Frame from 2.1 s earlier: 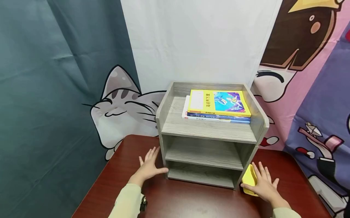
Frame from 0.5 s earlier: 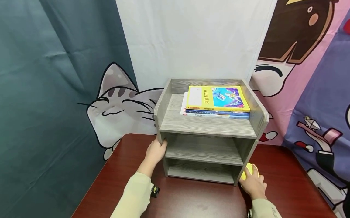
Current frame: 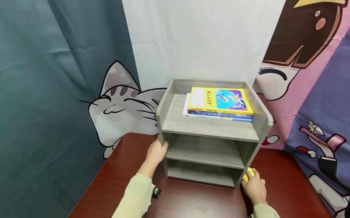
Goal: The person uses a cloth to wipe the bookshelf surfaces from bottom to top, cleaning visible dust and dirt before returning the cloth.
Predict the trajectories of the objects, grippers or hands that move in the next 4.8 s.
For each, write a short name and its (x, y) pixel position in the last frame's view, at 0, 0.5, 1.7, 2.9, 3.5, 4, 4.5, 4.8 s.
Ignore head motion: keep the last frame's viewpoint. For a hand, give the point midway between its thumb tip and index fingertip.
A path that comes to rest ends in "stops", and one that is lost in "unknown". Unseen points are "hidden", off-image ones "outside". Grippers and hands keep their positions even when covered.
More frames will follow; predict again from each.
yellow cleaning cloth: (248, 175) (249, 177) (246, 187) (231, 176) (231, 173) (231, 173) (229, 174) (228, 176)
right hand: (245, 177) (248, 179) (247, 192) (229, 180) (230, 176) (229, 175) (226, 179) (224, 180)

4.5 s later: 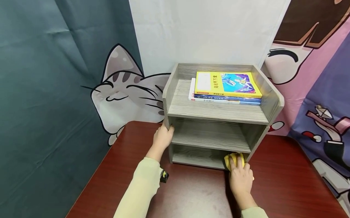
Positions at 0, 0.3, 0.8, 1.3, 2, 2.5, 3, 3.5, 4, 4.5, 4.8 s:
yellow cleaning cloth: (234, 160) (233, 162) (230, 161) (229, 163) (228, 160) (227, 158) (221, 158) stops
right hand: (232, 165) (230, 166) (226, 164) (224, 168) (224, 166) (223, 164) (216, 165) stops

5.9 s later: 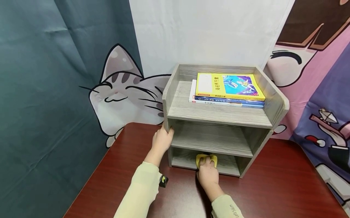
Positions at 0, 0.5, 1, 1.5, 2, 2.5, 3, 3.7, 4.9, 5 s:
yellow cleaning cloth: (206, 160) (204, 160) (204, 160) (199, 159) (194, 158) (191, 158) (188, 157) (184, 156) (178, 157) (178, 157)
right hand: (202, 167) (200, 167) (200, 166) (195, 166) (190, 165) (187, 164) (183, 164) (178, 163) (173, 161) (174, 161)

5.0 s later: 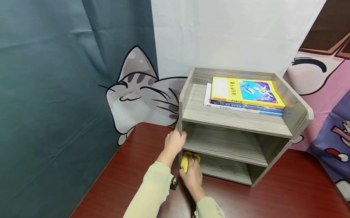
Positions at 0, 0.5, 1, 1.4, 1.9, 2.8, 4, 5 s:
yellow cleaning cloth: (188, 160) (185, 161) (187, 161) (187, 160) (187, 161) (229, 173) (268, 144) (269, 144)
right hand: (184, 163) (185, 160) (187, 159) (188, 159) (187, 160) (230, 175) (268, 147) (267, 146)

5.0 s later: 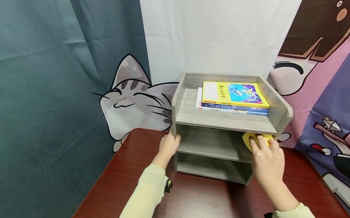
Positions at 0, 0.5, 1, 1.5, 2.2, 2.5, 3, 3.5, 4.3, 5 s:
yellow cleaning cloth: (256, 141) (254, 142) (251, 144) (249, 145) (247, 147) (247, 147) (248, 147) (246, 147) (243, 147) (236, 146)
left hand: (176, 129) (176, 129) (176, 129) (177, 130) (178, 128) (170, 108) (181, 90) (181, 94) stops
right hand: (255, 143) (251, 147) (248, 150) (247, 151) (242, 154) (242, 154) (240, 155) (239, 154) (236, 154) (228, 152)

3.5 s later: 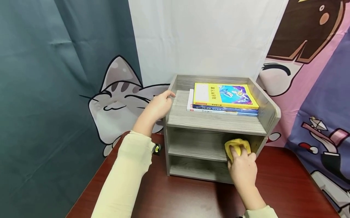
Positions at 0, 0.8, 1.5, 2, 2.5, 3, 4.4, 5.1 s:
yellow cleaning cloth: (237, 148) (235, 148) (228, 147) (222, 146) (219, 146) (215, 146) (207, 145) (200, 144)
right hand: (231, 155) (227, 154) (220, 153) (215, 153) (211, 152) (207, 152) (199, 151) (191, 150)

